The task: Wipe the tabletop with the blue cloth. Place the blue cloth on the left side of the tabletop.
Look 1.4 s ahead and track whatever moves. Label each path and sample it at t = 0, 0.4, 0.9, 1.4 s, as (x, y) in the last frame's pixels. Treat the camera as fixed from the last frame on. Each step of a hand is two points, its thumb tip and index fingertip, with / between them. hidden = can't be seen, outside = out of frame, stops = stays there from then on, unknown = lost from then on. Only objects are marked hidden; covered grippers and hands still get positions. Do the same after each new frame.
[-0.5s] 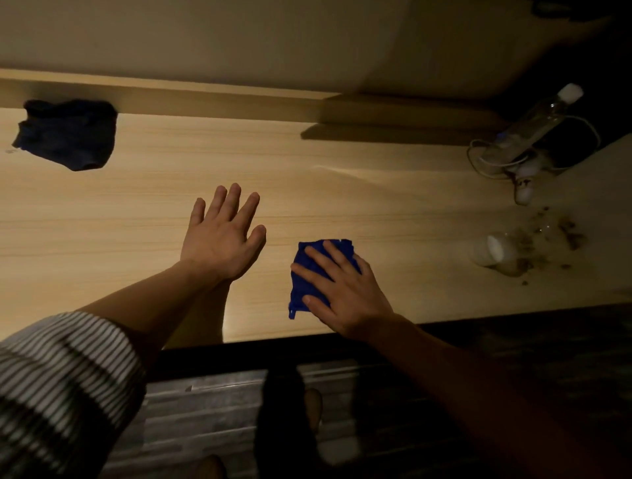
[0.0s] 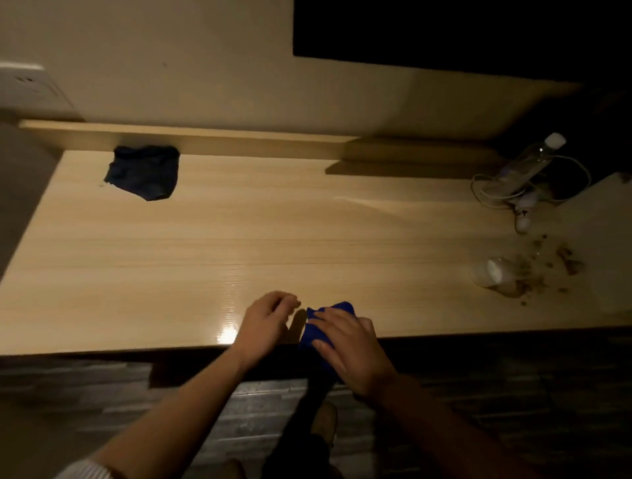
blue cloth: (327, 325) (212, 285) (57, 214) (70, 169)
left hand: (301, 296)/(300, 309) (205, 278)/(227, 270) (22, 195)/(42, 188) (59, 165)/(49, 137)
right hand: (314, 338)/(311, 316) (198, 302)/(191, 235) (75, 186)/(84, 186) (83, 167)/(97, 144)

